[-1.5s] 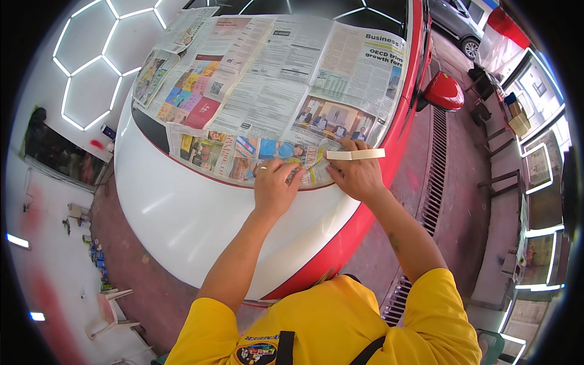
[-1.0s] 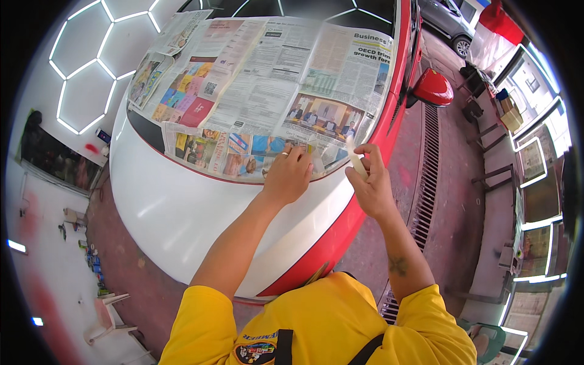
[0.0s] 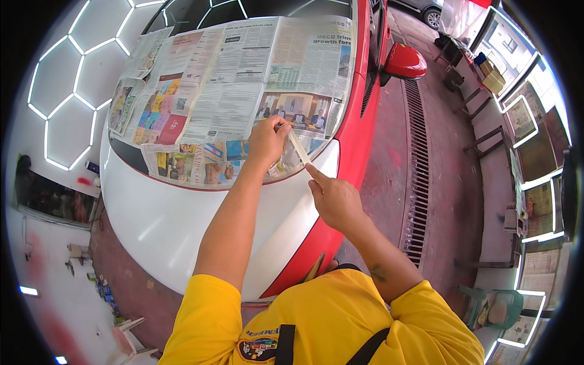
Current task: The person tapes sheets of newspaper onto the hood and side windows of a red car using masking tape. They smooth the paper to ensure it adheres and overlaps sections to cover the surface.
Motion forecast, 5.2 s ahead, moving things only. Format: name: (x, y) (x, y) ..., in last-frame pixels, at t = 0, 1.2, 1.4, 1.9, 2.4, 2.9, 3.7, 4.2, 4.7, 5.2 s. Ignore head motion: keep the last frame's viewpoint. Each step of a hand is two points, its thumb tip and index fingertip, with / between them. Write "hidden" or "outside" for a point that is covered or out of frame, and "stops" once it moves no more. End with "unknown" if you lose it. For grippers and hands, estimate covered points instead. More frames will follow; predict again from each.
roll of masking tape: hidden hidden hidden (318, 186) (330, 200) (318, 189) (236, 128) (228, 136) hidden hidden
left hand: (287, 127)/(284, 127) (289, 152)/(293, 135) (295, 153)/(292, 133) (304, 159)/(290, 134) (295, 166)/(279, 138) (215, 152)/(211, 154) (215, 150)/(208, 141) (213, 143)/(213, 146) (213, 146)/(210, 148) (223, 152)/(215, 141)
right hand: (314, 185)/(311, 168) (307, 185)/(307, 171) (307, 184)/(307, 172) (298, 194)/(293, 186) (320, 219)/(314, 206) (309, 197)/(309, 177) (244, 142)/(237, 141) (231, 142)/(224, 134) (255, 140)/(244, 141) (253, 140)/(245, 139)

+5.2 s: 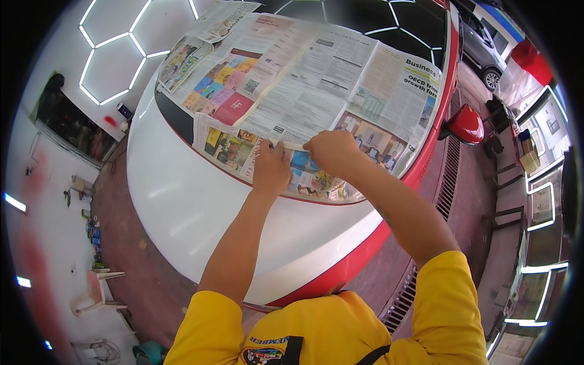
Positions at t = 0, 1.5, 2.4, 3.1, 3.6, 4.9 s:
roll of masking tape: hidden hidden (397, 218) (324, 183) (276, 141) (274, 125)
left hand: (283, 154)/(277, 139) (363, 198)/(349, 158) (313, 184)/(301, 150) (230, 133)/(221, 114) (209, 114)/(200, 99) (218, 128)/(221, 119)
right hand: (320, 155)/(311, 150) (387, 174)/(377, 172) (405, 207)/(401, 200) (320, 198)/(334, 176) (274, 154)/(277, 146) (274, 132)/(277, 121)

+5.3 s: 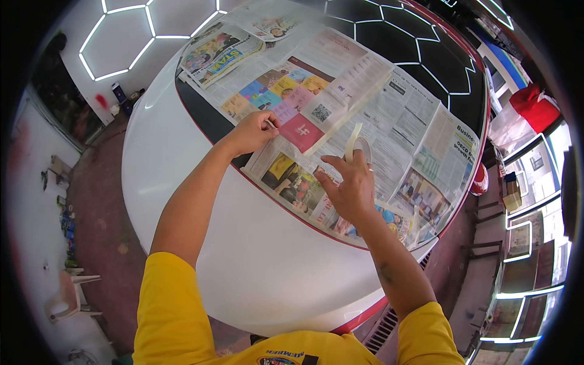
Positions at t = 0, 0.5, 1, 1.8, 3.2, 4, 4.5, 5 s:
roll of masking tape: (359, 151) (329, 148) (335, 148) (342, 148) hidden (314, 168) hidden hidden
left hand: (275, 134)/(275, 131) (269, 147)/(271, 143) (269, 144)/(262, 142) (280, 161)/(276, 149) (268, 139)/(262, 141) (295, 172)/(281, 144) (300, 184)/(291, 148) (308, 191)/(292, 151)
right hand: (322, 173)/(326, 159) (295, 170)/(298, 161) (298, 167)/(305, 163) (299, 164)/(317, 155) (307, 177)/(299, 161) (312, 159)/(308, 152) (336, 194)/(324, 181) (343, 182)/(336, 176)

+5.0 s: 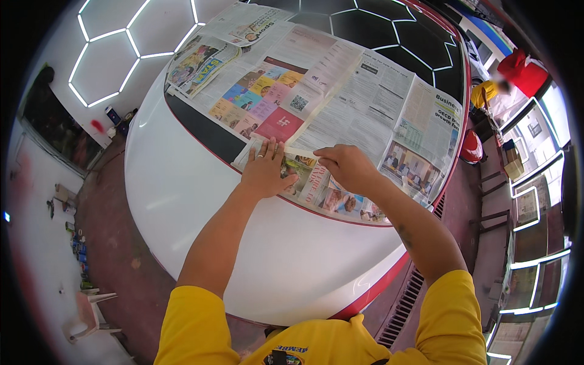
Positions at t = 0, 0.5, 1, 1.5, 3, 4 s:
roll of masking tape: hidden hidden (354, 176) hidden (418, 295) outside
left hand: (296, 177)/(277, 143) (304, 178)/(277, 142) (337, 198)/(324, 158) (335, 200)/(328, 160) (253, 173)/(244, 153) (329, 217)/(322, 204)
right hand: (324, 162)/(318, 158) (344, 172)/(333, 167) (348, 169)/(344, 169) (345, 182)/(346, 177) (427, 288)/(426, 284) (377, 364)/(378, 362)

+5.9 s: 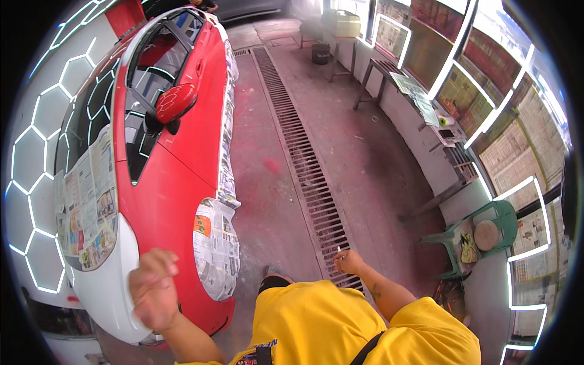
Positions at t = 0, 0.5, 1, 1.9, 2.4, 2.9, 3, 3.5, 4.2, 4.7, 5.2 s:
roll of masking tape: (339, 253) (375, 220) (428, 150) (440, 122) (440, 121) (439, 121) (438, 122) (421, 87) (365, 91) (331, 84) (278, 38)
long folded newspaper strip: (426, 110) (426, 110) (426, 110) (426, 110) (426, 110) (426, 111) (426, 111) (418, 83) (364, 92) (295, 94) (281, 57)
right hand: (332, 262)/(332, 261) (370, 222)/(368, 223) (422, 150)/(421, 151) (429, 121)/(429, 122) (429, 122)/(430, 122) (425, 119)/(431, 123) (426, 120)/(429, 123) (414, 93)/(414, 91) (381, 106)/(376, 105) (346, 105)/(333, 98) (292, 43)/(278, 49)

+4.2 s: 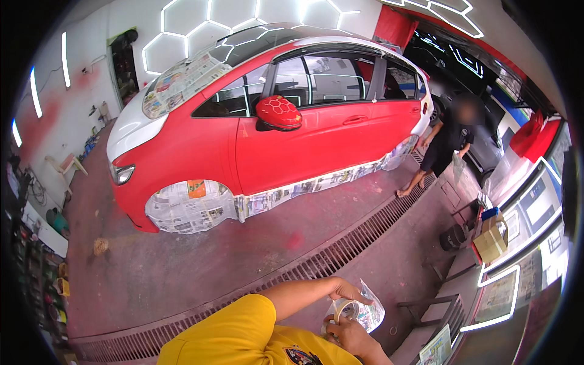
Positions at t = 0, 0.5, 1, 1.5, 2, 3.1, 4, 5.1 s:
roll of masking tape: (347, 312) (333, 263) (389, 167) (371, 143) (359, 109) (360, 60) (363, 64) (363, 60)
long folded newspaper strip: (367, 310) (314, 224) (369, 187) (349, 160) (341, 115) (325, 76) (326, 75) (329, 73)
left hand: (370, 304)/(365, 312) (315, 202)/(318, 190) (360, 186)/(364, 183) (351, 155)/(350, 153) (338, 93)/(335, 90) (323, 71)/(315, 61) (323, 71)/(314, 60) (294, 69)/(293, 69)
right hand: (327, 338)/(328, 332) (304, 290)/(313, 272) (387, 186)/(378, 177) (365, 151)/(361, 149) (357, 119)/(352, 114) (349, 69)/(353, 65) (353, 68)/(353, 68) (359, 68)/(357, 63)

